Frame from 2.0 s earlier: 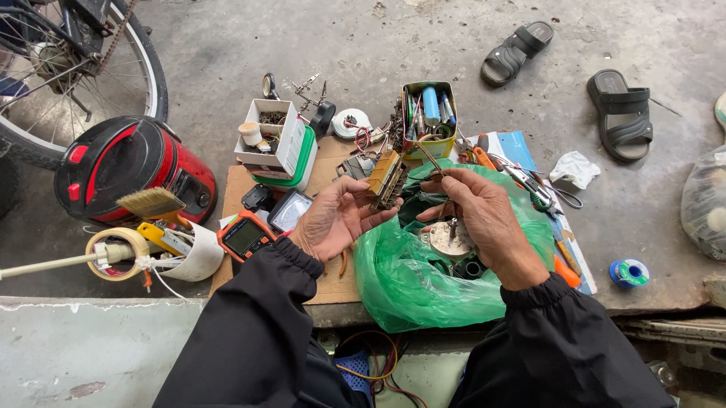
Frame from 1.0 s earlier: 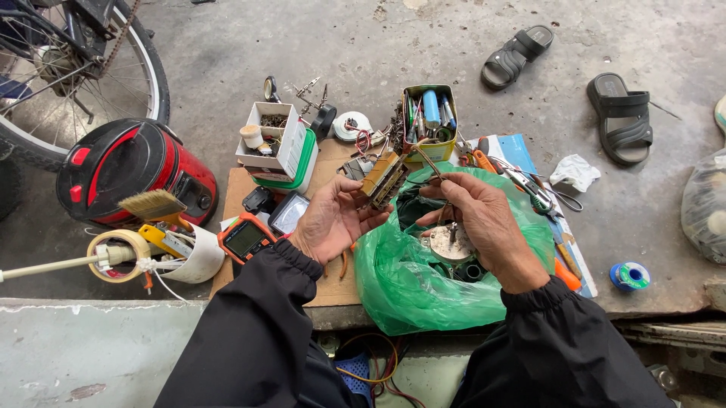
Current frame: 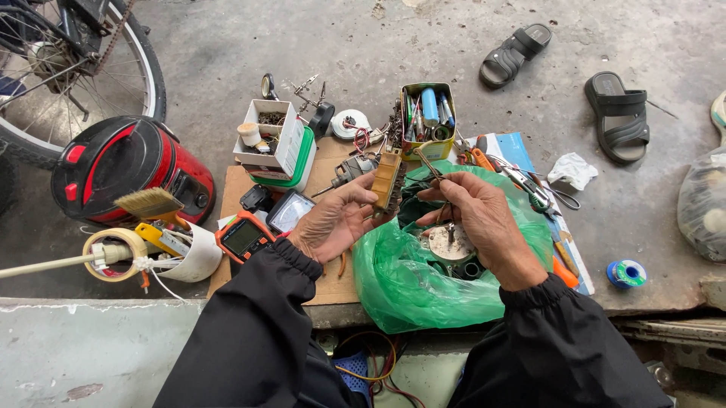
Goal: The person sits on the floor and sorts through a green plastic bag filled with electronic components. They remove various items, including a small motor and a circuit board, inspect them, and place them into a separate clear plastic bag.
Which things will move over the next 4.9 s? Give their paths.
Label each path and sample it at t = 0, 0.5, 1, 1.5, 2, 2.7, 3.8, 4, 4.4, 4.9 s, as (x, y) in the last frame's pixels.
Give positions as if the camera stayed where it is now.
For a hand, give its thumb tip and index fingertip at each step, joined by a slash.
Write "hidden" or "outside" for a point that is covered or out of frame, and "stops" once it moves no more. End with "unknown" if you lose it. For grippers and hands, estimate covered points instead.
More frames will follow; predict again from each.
yellow push-button switch block: (388, 184) (391, 188) (432, 201) (536, 198) (439, 227) (606, 174) (550, 238) (548, 238) (551, 239) (546, 198)
green plastic bag: (437, 266) (437, 266) (437, 266) (425, 213) (431, 227) stops
small round timer with wires: (448, 240) (473, 239) (490, 236) hidden hidden (662, 187) (667, 208) stops
red-handled scissors: hidden hidden (536, 273) (536, 273) (500, 272) (608, 346) (587, 268) (594, 267) (590, 267) (547, 271)
left hand: (372, 195)/(386, 168) (391, 178)/(401, 179) (453, 194)/(445, 175) (552, 180)/(524, 173) (448, 214)/(430, 213) (618, 161)/(608, 156) (550, 222)/(543, 224) (548, 223)/(545, 224) (550, 224)/(547, 224) (540, 189)/(541, 183)
right hand: (447, 182)/(434, 183) (514, 179)/(508, 173) (563, 292)/(566, 279) (446, 274)/(438, 253) (483, 292)/(510, 270) (571, 337)/(559, 348) (562, 262)/(542, 281) (569, 259)/(546, 283) (559, 260)/(549, 284) (527, 289)/(539, 289)

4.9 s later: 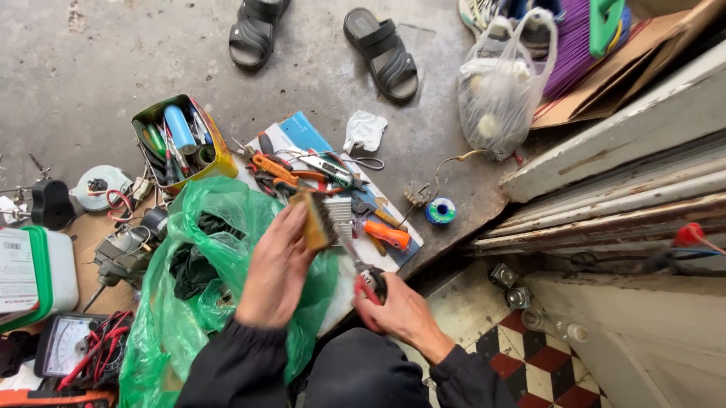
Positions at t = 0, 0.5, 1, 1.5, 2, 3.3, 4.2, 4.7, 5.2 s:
yellow push-button switch block: (314, 221) (128, 337) (113, 333) (98, 349) (78, 384) (217, 353) (207, 353) (218, 366) (223, 355)
green plastic bag: (216, 283) (216, 283) (216, 283) (216, 283) (216, 283) (239, 303) (262, 286) (224, 311) (224, 311)
small round timer with wires: (417, 194) (415, 203) (412, 210) hidden hidden (517, 159) stops
red-handled scissors: (365, 278) (341, 303) stops
left hand: (296, 220)/(309, 201) (105, 333)/(119, 311) (80, 330)/(111, 303) (69, 348)/(89, 323) (42, 393)/(83, 349) (213, 353)/(199, 323) (181, 355)/(192, 324) (191, 357)/(203, 319) (228, 345)/(218, 322)
right hand: (359, 301)/(377, 286) (401, 222)/(405, 216) (442, 194)/(428, 185) (528, 144)/(527, 137) (433, 165)/(448, 155) (282, 337)/(282, 321) (289, 278)/(298, 267) (228, 374)/(247, 348) (263, 336)/(251, 335)

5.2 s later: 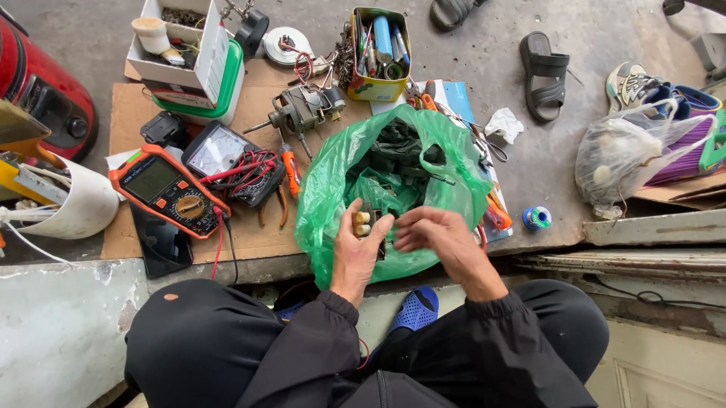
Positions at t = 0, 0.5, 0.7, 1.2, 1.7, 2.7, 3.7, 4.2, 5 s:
yellow push-button switch block: (368, 227) (384, 240) (387, 246) (385, 246) (381, 244) (370, 239) (348, 215) (344, 223) (355, 231)
black plastic socket piece: hidden (418, 219) (421, 214) (431, 203) (423, 210) (401, 215) (369, 197) (368, 201) (376, 211)
left hand: (396, 218)/(359, 201) (398, 252)/(384, 225) (395, 259)/(384, 231) (391, 261)/(379, 234) (386, 257)/(376, 233) (373, 219)/(369, 202) (333, 188)/(341, 191) (331, 193)/(342, 194) (348, 204)/(349, 201)
right hand: (419, 226)/(401, 222) (438, 216)/(449, 217) (417, 226)/(418, 205) (444, 203)/(446, 204) (445, 196)/(421, 212) (414, 229)/(416, 198) (408, 221)/(411, 206) (427, 215)/(431, 218) (449, 216)/(430, 217)

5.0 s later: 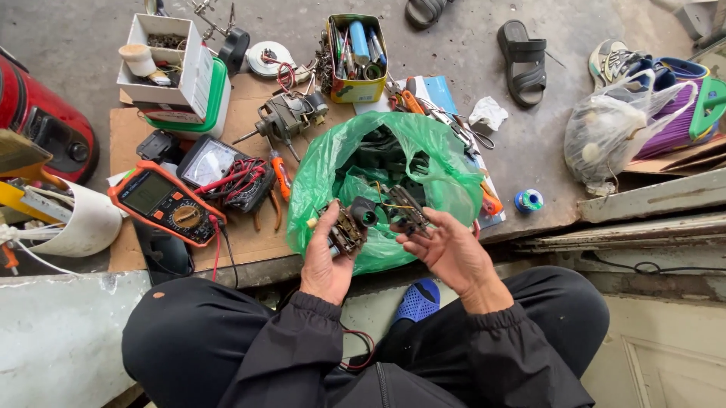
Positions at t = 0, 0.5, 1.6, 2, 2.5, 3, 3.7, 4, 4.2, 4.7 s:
yellow push-button switch block: (343, 231) (346, 232) (350, 237) (351, 236) (352, 240) (352, 239) (351, 239) (351, 239) (352, 238) (338, 217)
black plastic socket piece: (363, 211) hidden (364, 220) (367, 222) (368, 225) (367, 226) (367, 225) (366, 225) (367, 225) (359, 201)
switch block with blue buttons: (408, 210) (369, 218) (375, 205) (380, 207) (391, 208) (397, 208) (406, 206) (410, 204) (411, 204) (414, 193)
left hand: (333, 205)/(336, 203) (339, 193)/(338, 198) (334, 196)/(341, 209) (339, 202)/(340, 215) (349, 204)/(342, 216) (350, 205)/(342, 214) (350, 205)/(340, 215) (351, 204)/(341, 214) (351, 204)/(342, 214) (333, 187)/(338, 192)
right hand: (430, 209)/(413, 212) (396, 205)/(381, 218) (387, 217)/(385, 204) (396, 215)/(388, 211) (409, 210)/(397, 205) (421, 202)/(404, 215) (428, 199)/(401, 212) (432, 201)/(400, 211) (433, 203)/(400, 211) (437, 203)/(413, 204)

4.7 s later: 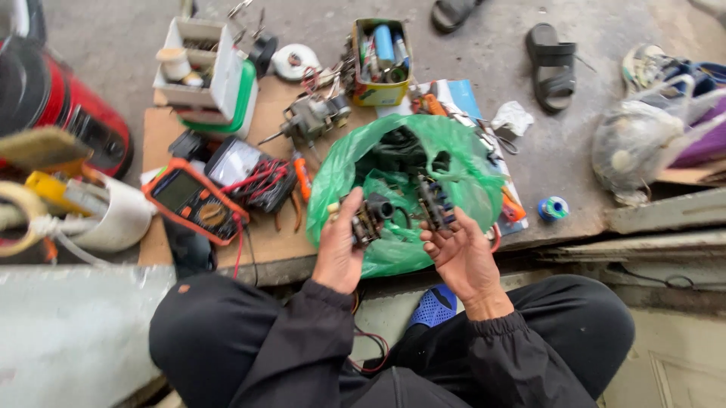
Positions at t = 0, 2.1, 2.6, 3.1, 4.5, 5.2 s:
yellow push-button switch block: (358, 222) hidden (175, 238) outside (299, 288) (296, 289)
black plastic socket piece: (380, 207) hidden (216, 188) outside (311, 272) (327, 287)
switch block with blue buttons: (436, 202) outside hidden hidden (297, 249) (361, 203)
clear plastic bag of parts: (638, 144) (656, 119) hidden hidden (203, 267) (232, 233)
right hand: (459, 213)/(434, 213) outside unknown

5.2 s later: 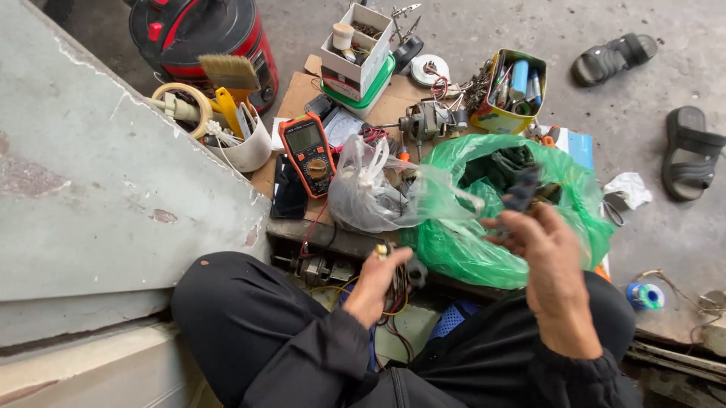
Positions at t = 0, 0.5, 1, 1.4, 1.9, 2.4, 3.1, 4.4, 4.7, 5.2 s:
yellow push-button switch block: (389, 263) (340, 226) (346, 231) (336, 224) (349, 231) (340, 233) (362, 257) (399, 246) (384, 241) (365, 236)
switch block with blue buttons: (520, 195) (415, 187) (423, 188) (423, 188) (423, 188) (423, 188) (423, 188) (423, 188) (423, 188) hidden
clear plastic bag of parts: (380, 190) (366, 200) (365, 196) (359, 202) (379, 206) (387, 214) (398, 213) (372, 202) (375, 202) (391, 208)
left hand: (408, 249)/(396, 248) (358, 231)/(329, 219) (357, 241)/(323, 215) (346, 231)/(298, 194) (361, 240)/(336, 201) (349, 241)/(315, 198) (386, 271)/(367, 242) (411, 260)/(399, 224) (403, 247)/(384, 227) (391, 244)/(364, 224)
right hand: (503, 215)/(508, 201) (408, 204)/(419, 201) (429, 199)/(433, 175) (381, 207)/(385, 194) (399, 245)/(424, 209) (376, 273)/(378, 261) (416, 242)/(410, 248) (414, 207)/(416, 207) (453, 190)/(444, 186) (449, 205)/(448, 201)

